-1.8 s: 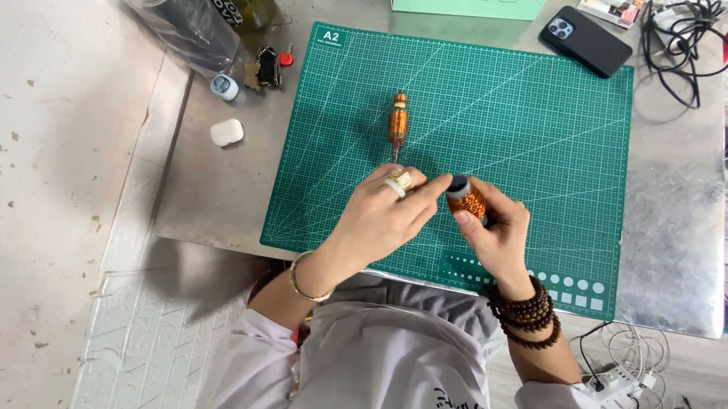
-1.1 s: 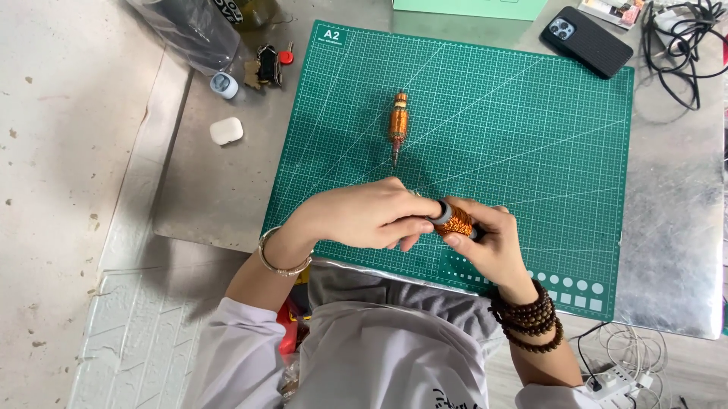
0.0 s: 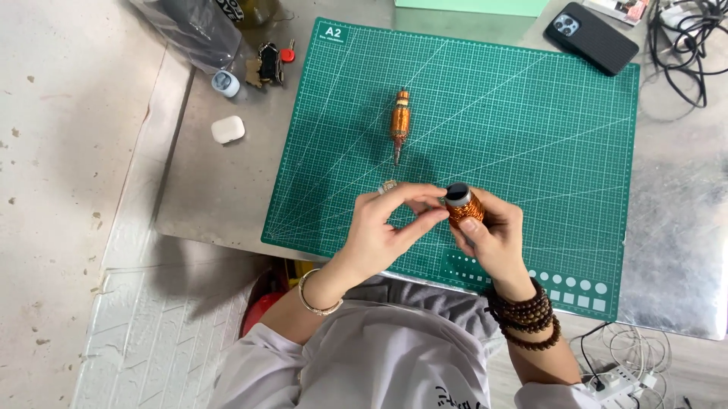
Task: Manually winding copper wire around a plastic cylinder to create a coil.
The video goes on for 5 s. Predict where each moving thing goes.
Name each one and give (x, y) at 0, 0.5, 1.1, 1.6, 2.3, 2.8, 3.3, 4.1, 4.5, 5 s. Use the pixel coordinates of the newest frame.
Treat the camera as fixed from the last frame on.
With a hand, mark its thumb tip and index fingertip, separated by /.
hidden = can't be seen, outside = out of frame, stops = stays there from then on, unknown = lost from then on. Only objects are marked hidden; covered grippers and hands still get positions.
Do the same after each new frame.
gray plastic tube wound with copper wire: (465, 211) (463, 210) (456, 226) (450, 230) (458, 228) (459, 222) (455, 226) (450, 227) (445, 227) (445, 219)
left hand: (445, 216)/(448, 192) (431, 198)/(445, 194) (430, 224)/(438, 223) (426, 234)/(429, 235) (436, 234)/(441, 228) (432, 218)/(436, 217) (431, 226)/(434, 230) (419, 238)/(415, 246) (423, 242)/(385, 248) (427, 244)/(398, 244)
right hand: (459, 215)/(445, 193) (452, 215)/(443, 192) (454, 229)/(432, 212) (446, 234)/(423, 217) (455, 232)/(429, 216) (455, 226)/(430, 210) (450, 228)/(426, 216) (437, 236)/(418, 219) (434, 239)/(415, 223) (434, 233)/(414, 213)

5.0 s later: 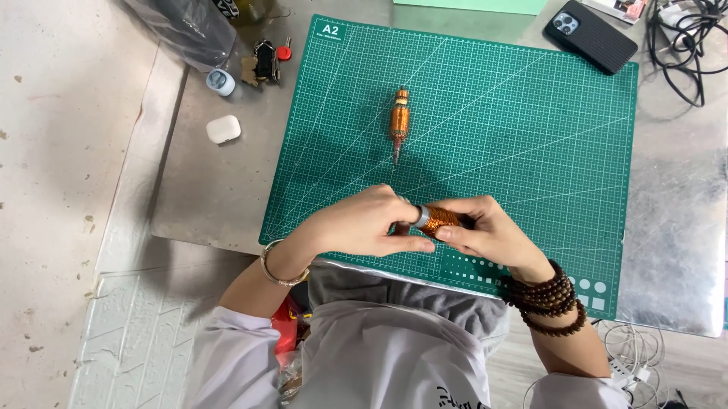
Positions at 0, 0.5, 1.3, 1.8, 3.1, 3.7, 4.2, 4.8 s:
gray plastic tube wound with copper wire: (446, 220) (452, 216) (459, 191) (459, 146) (481, 129) (489, 123) (472, 135) (464, 138)
left hand: (428, 246)/(399, 246) (436, 250)/(455, 198) (452, 214)/(451, 186) (461, 161)/(458, 138) (414, 105)/(421, 93) (436, 160)/(431, 117) (432, 151)/(435, 113) (439, 159)/(441, 117)
right hand: (435, 235)/(415, 214) (429, 227)/(412, 217) (435, 206)/(446, 213) (488, 137)/(476, 134) (528, 112)/(500, 125) (537, 110)/(509, 122) (521, 118)/(493, 128) (513, 123)/(486, 130)

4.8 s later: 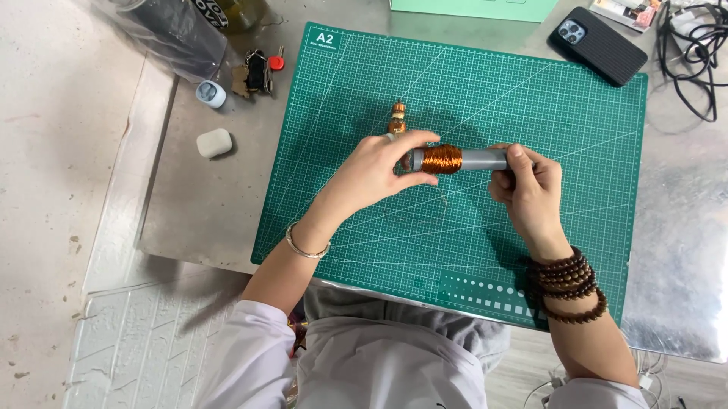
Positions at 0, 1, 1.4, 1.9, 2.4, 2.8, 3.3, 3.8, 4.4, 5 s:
gray plastic tube wound with copper wire: (462, 160) (463, 192) (474, 180) (468, 184) (464, 189) (461, 193) (474, 186) (469, 192) stops
left hand: (435, 183)/(437, 140) (450, 215)/(462, 174) (448, 214)/(459, 139) (437, 195)/(448, 157) (452, 205)/(464, 174) (454, 211)/(471, 183) (443, 200)/(453, 153) (449, 204)/(459, 173) (445, 200)/(458, 176) (452, 210)/(461, 179)
right hand: (513, 147)/(484, 152) (452, 206)/(445, 172) (467, 194)/(465, 163) (462, 199)/(457, 167) (455, 202)/(448, 173) (458, 205)/(446, 179) (465, 197)/(457, 172) (455, 205)/(446, 176) (455, 208)/(444, 180) (456, 206)/(446, 189)

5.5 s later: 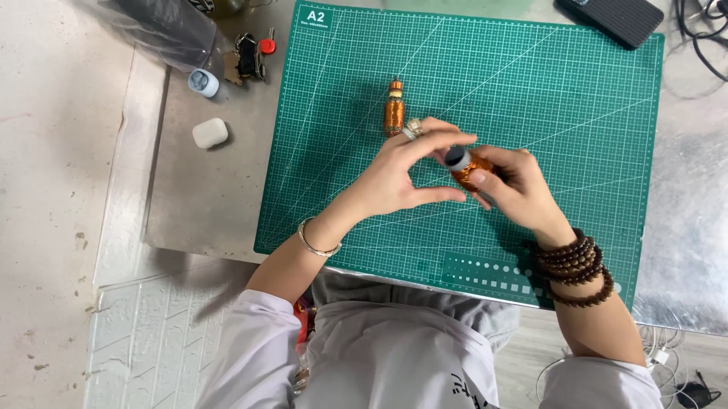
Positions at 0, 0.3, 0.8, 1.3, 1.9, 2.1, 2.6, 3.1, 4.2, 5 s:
gray plastic tube wound with copper wire: (474, 172) (481, 163) (485, 161) (493, 157) (507, 150) (498, 155) (493, 195) (469, 178) (478, 176) (481, 181)
left hand: (462, 196)/(472, 143) (455, 168)/(455, 155) (442, 157)/(446, 160) (446, 161)/(460, 138) (467, 191)/(466, 206) (463, 204)/(447, 222) (441, 157)/(426, 180) (451, 172)/(433, 189) (445, 156)/(454, 156) (431, 172)/(439, 181)
right hand: (468, 172)/(453, 166) (480, 161)/(462, 158) (482, 157)/(469, 144) (493, 149)/(480, 138) (509, 143)/(490, 138) (507, 144)/(486, 139) (479, 199)/(462, 185) (451, 188)/(453, 169) (460, 180)/(458, 151) (476, 184)/(463, 158)

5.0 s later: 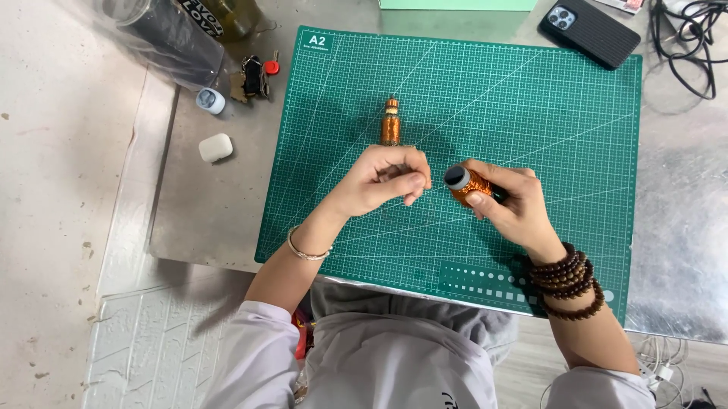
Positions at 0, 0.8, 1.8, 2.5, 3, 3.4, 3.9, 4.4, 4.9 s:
gray plastic tube wound with copper wire: (472, 189) (481, 177) (476, 173) (482, 182) (479, 213) (460, 208) (442, 211) (453, 201) (464, 204)
left hand: (424, 180)/(432, 188) (427, 166)/(425, 169) (458, 185)/(446, 184) (444, 179)/(427, 196) (437, 173)/(419, 192) (431, 159)/(425, 185) (434, 159)/(431, 179) (418, 139)/(423, 155) (409, 126)/(410, 151)
right hand: (467, 192)/(455, 167) (489, 161)/(461, 150) (470, 182)/(463, 134) (492, 172)/(461, 148) (489, 216)/(450, 191) (447, 220)/(430, 192) (428, 222)/(417, 197) (439, 213)/(430, 186) (461, 209)/(443, 182)

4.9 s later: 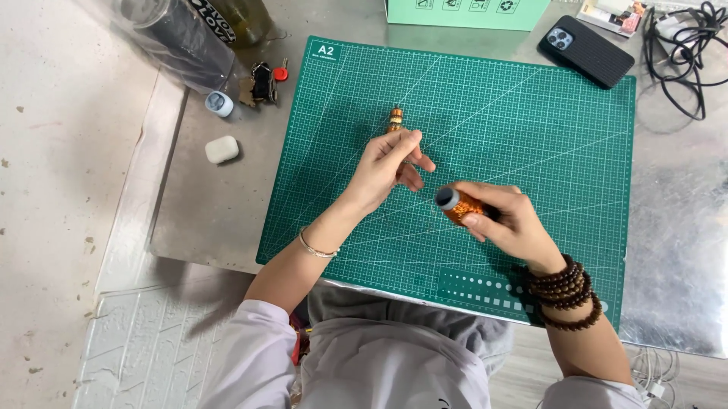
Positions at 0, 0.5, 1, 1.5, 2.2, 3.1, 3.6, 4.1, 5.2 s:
gray plastic tube wound with copper wire: (468, 210) (492, 192) (485, 193) (475, 191) (471, 192) (478, 191) (477, 203) (470, 200) (484, 185)
left hand: (416, 134)/(415, 158) (426, 157)/(423, 183) (434, 169)/(456, 168) (436, 176)/(448, 170) (434, 175)/(450, 166) (433, 167)/(440, 154) (432, 162)/(435, 163) (434, 166)/(441, 162) (446, 177)/(449, 185)
right hand: (464, 215)/(447, 189) (503, 185)/(477, 158) (490, 188)/(467, 160) (477, 193)/(464, 164) (471, 196)/(463, 166) (481, 192)/(467, 166) (476, 207)/(462, 179) (468, 205)/(458, 174) (489, 181)/(479, 150)

